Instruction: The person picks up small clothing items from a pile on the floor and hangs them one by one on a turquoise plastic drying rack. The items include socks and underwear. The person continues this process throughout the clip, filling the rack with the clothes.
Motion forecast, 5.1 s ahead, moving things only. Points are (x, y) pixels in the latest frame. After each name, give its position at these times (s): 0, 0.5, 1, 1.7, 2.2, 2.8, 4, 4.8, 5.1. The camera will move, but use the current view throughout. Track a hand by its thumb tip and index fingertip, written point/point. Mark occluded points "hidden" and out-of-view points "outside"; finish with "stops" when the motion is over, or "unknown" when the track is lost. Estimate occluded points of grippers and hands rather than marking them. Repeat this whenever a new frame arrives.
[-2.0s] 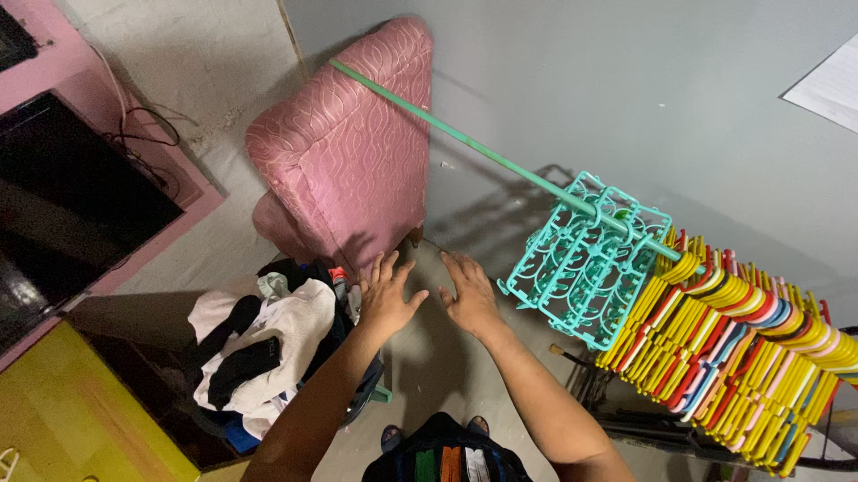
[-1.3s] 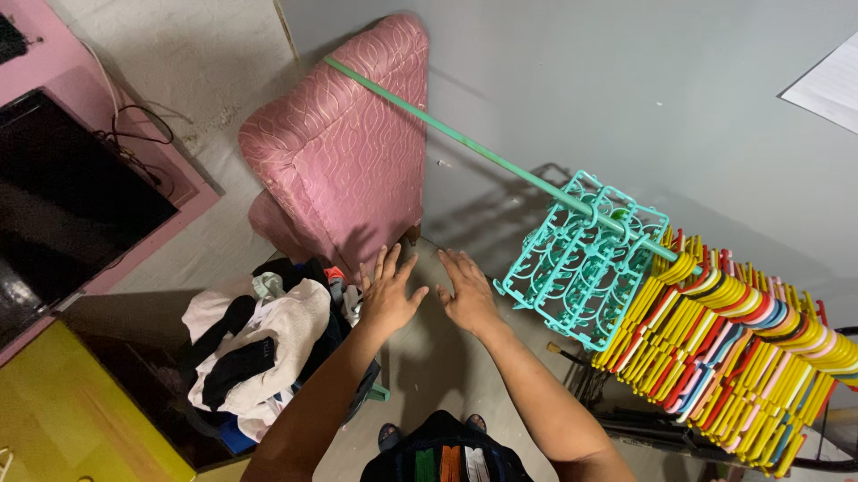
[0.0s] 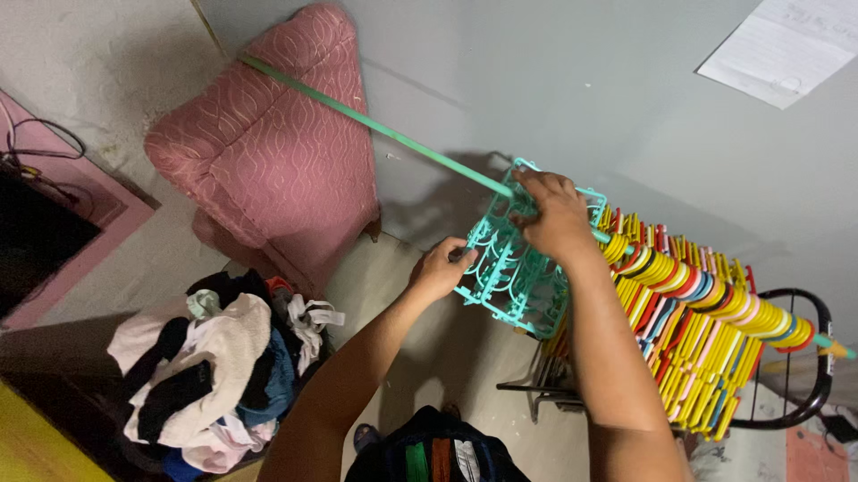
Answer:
turquoise clip hanger rack: (497, 234) (492, 223) (393, 207) (341, 146) (355, 145) (370, 173) (365, 167) stops
small white cloth: (231, 348) (231, 348) (231, 348) (231, 348) (231, 348) (231, 348) (226, 332) (221, 312) (260, 285)
left hand: (475, 254)/(463, 245) (466, 238)/(458, 241) (367, 209)/(368, 215) (313, 158)/(312, 164) (340, 179)/(311, 158) (334, 204)/(337, 192) (187, 313)/(181, 311) (159, 325)/(167, 299) (175, 291)/(181, 287)
right hand: (514, 221)/(516, 172) (511, 209)/(512, 177) (394, 168)/(401, 147) (341, 103)/(344, 87) (349, 103)/(346, 80) (347, 130)/(348, 98) (238, 313)/(240, 308) (229, 240)/(225, 235) (279, 229)/(275, 222)

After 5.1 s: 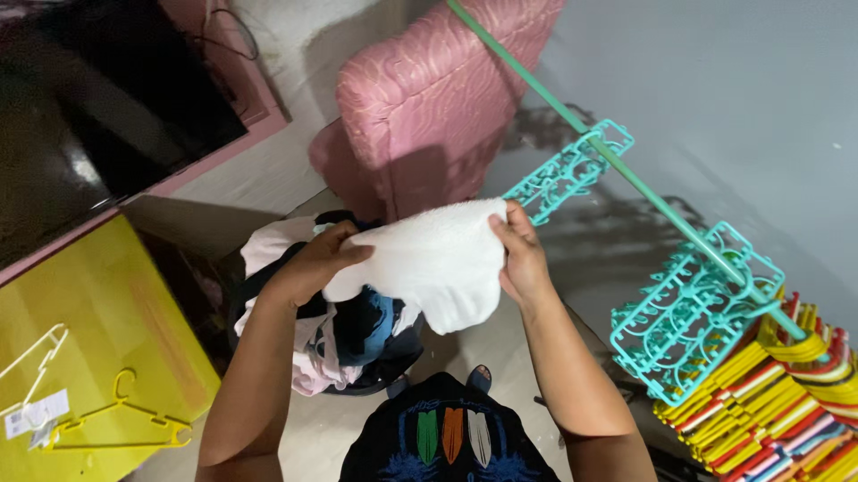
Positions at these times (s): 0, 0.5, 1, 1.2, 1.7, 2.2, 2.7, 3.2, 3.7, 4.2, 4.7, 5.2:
turquoise clip hanger rack: (563, 177) (563, 177) (563, 177) (563, 177) (559, 164) (555, 171) (558, 170) (557, 163) (537, 179) stops
small white cloth: (432, 262) (452, 316) (523, 280) (521, 272) (576, 211) (585, 201) (593, 213) (577, 191) (551, 214) stops
blue underwear: (371, 325) (371, 325) (371, 325) (371, 325) (371, 325) (371, 325) (371, 325) (371, 325) (371, 325) (371, 325) (371, 325) (342, 314)
left hand: (372, 250)/(367, 244) (479, 301)/(485, 279) (535, 259)/(532, 264) (551, 236)/(552, 228) (581, 214)/(577, 215) (589, 195)/(589, 194) (591, 184)/(588, 184) (581, 198)/(568, 186) (522, 236)/(523, 234) (371, 229)/(369, 225) (319, 276)/(316, 269) (347, 308)/(331, 274)
right hand: (491, 221)/(486, 211) (490, 298)/(478, 261) (550, 254)/(557, 234) (586, 196)/(602, 181) (610, 144)/(608, 136) (601, 155)/(599, 153) (602, 158)/(603, 153) (602, 156)/(600, 147) (613, 162)/(617, 152) (570, 209)/(576, 212) (412, 257)/(405, 244) (385, 286)/(392, 275)

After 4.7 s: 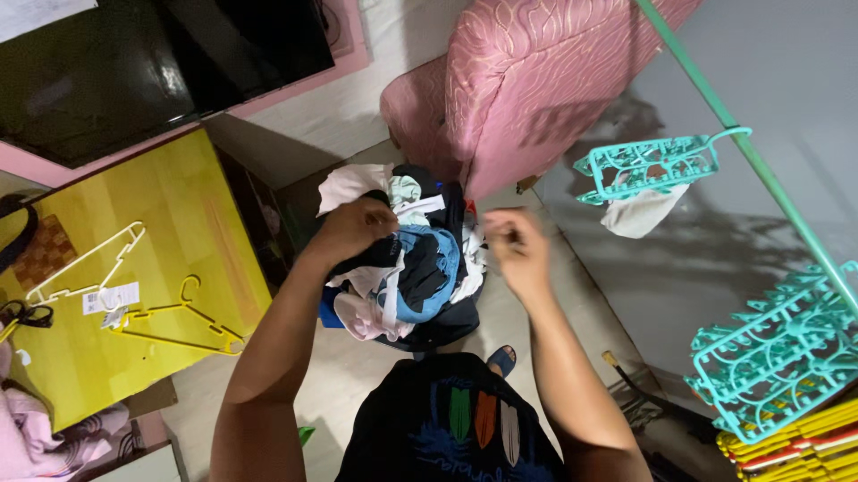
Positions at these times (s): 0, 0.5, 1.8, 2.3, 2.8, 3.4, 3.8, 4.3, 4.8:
blue underwear: (425, 274) (424, 275) (515, 222) (504, 292) (538, 244) (563, 275) (541, 296) (542, 278) (595, 275)
left hand: (395, 230)/(391, 222) (417, 268)/(406, 230) (489, 282)/(495, 250) (531, 280)/(532, 274) (563, 273)/(550, 232) (543, 253)/(544, 238) (554, 259)/(562, 276) (537, 236)/(546, 249) (569, 259)/(571, 264)
right hand: (493, 232)/(490, 217) (450, 254)/(458, 244) (548, 181)/(544, 176) (531, 232)/(522, 213) (566, 256)/(557, 219) (627, 260)/(624, 248) (580, 281)/(594, 250) (594, 282)/(577, 279) (616, 271)/(604, 256)

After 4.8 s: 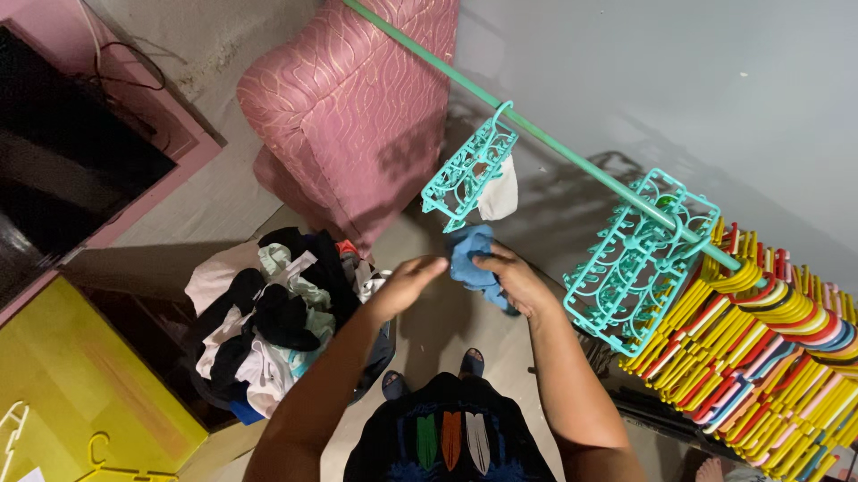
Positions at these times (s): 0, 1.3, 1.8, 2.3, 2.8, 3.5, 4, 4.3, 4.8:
blue underwear: (476, 265) (449, 266) (427, 264) (424, 263) (433, 260) (433, 257) (435, 243) (430, 252) (420, 244)
left hand: (440, 264)/(448, 266) (446, 243)/(442, 245) (422, 244)/(419, 248) (425, 242)/(418, 241) (428, 246)/(423, 245) (420, 231)/(418, 232) (421, 219)/(424, 221) (414, 220)/(417, 218) (411, 233)/(406, 220)
right hand: (477, 259)/(469, 248) (456, 237)/(450, 220) (429, 222)/(423, 210) (426, 212)/(414, 207) (425, 216)/(414, 205) (428, 214)/(419, 209) (432, 210)/(425, 204) (444, 222)/(439, 206) (450, 236)/(449, 220)

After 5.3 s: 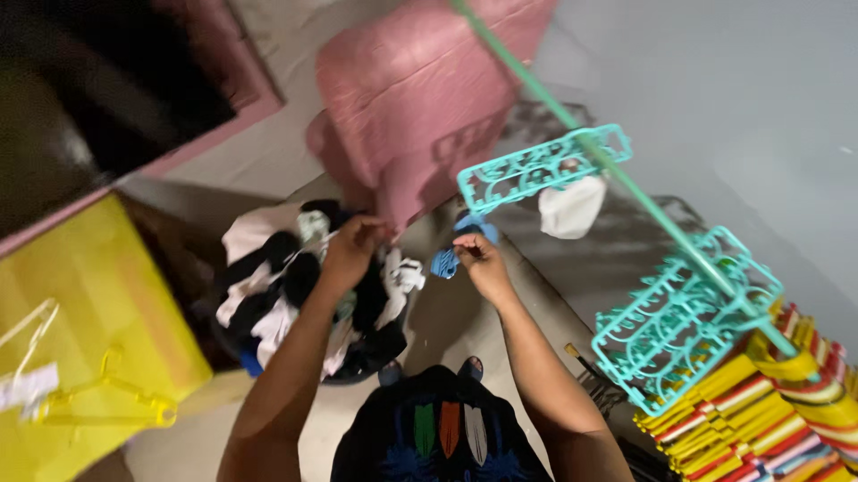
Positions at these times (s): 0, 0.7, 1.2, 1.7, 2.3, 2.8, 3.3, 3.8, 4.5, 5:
black sock: hidden (380, 278) (388, 259) (396, 246) (401, 228) (390, 238) (429, 256) (422, 249) (420, 266) (427, 265)
left hand: (383, 231)/(382, 224) (302, 270)/(299, 260) (348, 270)/(346, 260) (369, 219)/(376, 216) (372, 203)/(373, 198) (368, 214)/(363, 203) (433, 280)/(418, 251) (415, 256)/(415, 248) (410, 239)/(416, 242) (410, 248)/(418, 261)
right hand: (458, 252)/(456, 245) (387, 277)/(391, 263) (391, 257)/(394, 257) (427, 259)/(420, 251) (470, 258)/(465, 241) (445, 278)/(429, 247) (440, 246)/(441, 237) (425, 270)/(428, 250) (449, 251)/(437, 244) (442, 257)/(444, 243)

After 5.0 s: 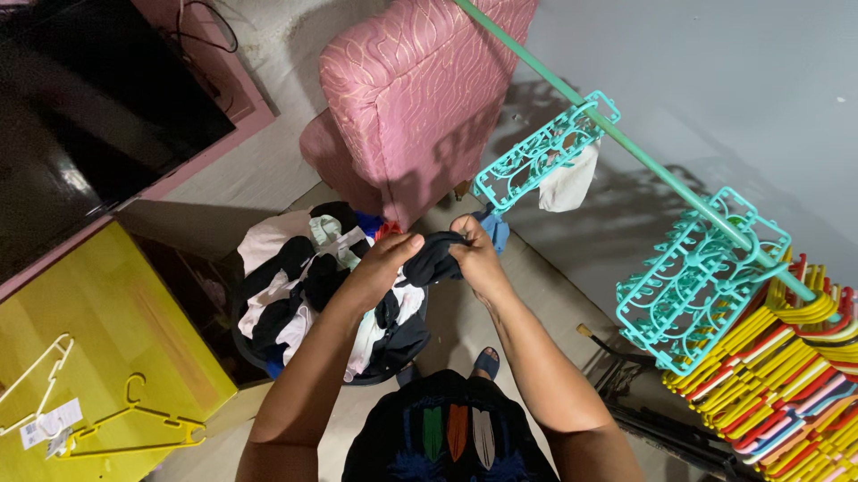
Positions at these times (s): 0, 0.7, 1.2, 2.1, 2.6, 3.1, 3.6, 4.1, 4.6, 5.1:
black sock: (433, 257) (427, 248) (435, 246) (432, 244) (439, 246) (457, 238) (450, 241) (435, 267) (475, 249) (440, 209)
left hand: (415, 241)/(424, 253) (406, 231)/(408, 225) (426, 265)/(423, 237) (424, 255)/(423, 238) (415, 240)/(425, 236) (462, 289)/(460, 262) (457, 268)/(449, 253) (436, 240)/(440, 245) (441, 235)/(451, 232) (401, 186)/(403, 186)
right hand: (447, 247)/(448, 234) (449, 248)/(443, 230) (450, 239)/(445, 225) (448, 246)/(440, 229) (446, 246)/(448, 227) (463, 229)/(457, 219) (451, 241)/(447, 220) (446, 284)/(432, 271) (487, 252)/(470, 242) (537, 244)/(529, 245)

